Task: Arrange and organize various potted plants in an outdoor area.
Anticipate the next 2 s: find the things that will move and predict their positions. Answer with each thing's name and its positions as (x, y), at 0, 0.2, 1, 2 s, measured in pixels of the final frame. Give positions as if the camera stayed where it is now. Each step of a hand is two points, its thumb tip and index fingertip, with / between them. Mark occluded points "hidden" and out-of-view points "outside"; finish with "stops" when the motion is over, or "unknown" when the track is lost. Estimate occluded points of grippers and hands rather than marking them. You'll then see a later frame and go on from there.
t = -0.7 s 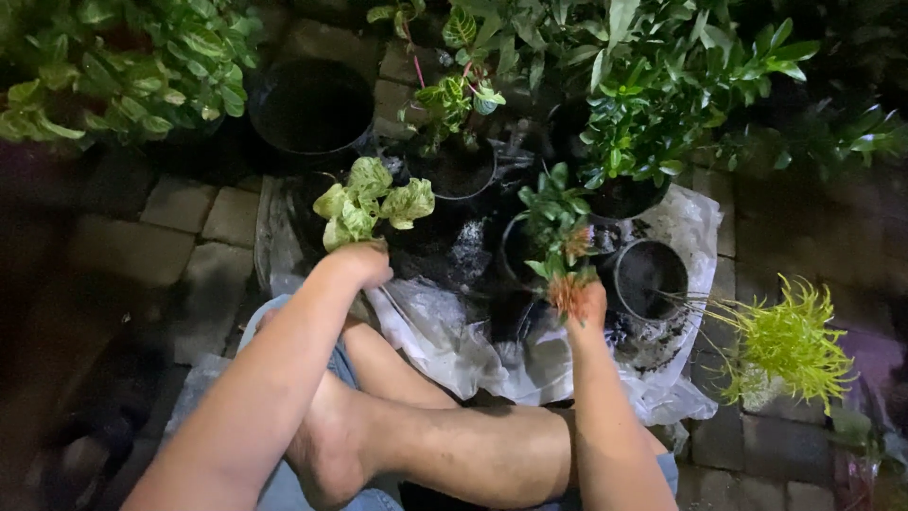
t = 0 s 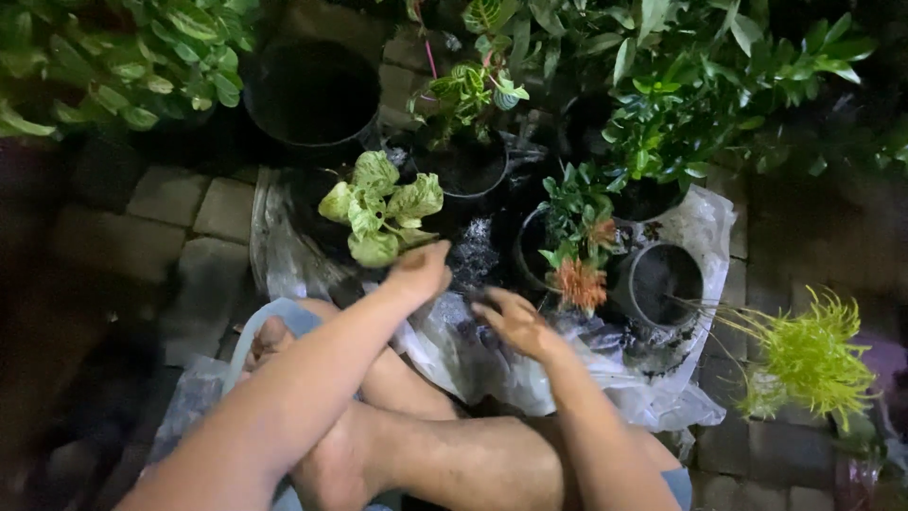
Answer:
black pot with red-stemmed, veined-leaf plant: (465, 148) (465, 148) (461, 175) (457, 156)
left hand: (454, 283)/(448, 257) (444, 272)/(435, 231) (434, 207)/(447, 229) (442, 188)/(438, 205)
right hand: (474, 308)/(480, 295) (465, 251)/(477, 227) (471, 244)/(473, 216) (410, 305)/(412, 278)

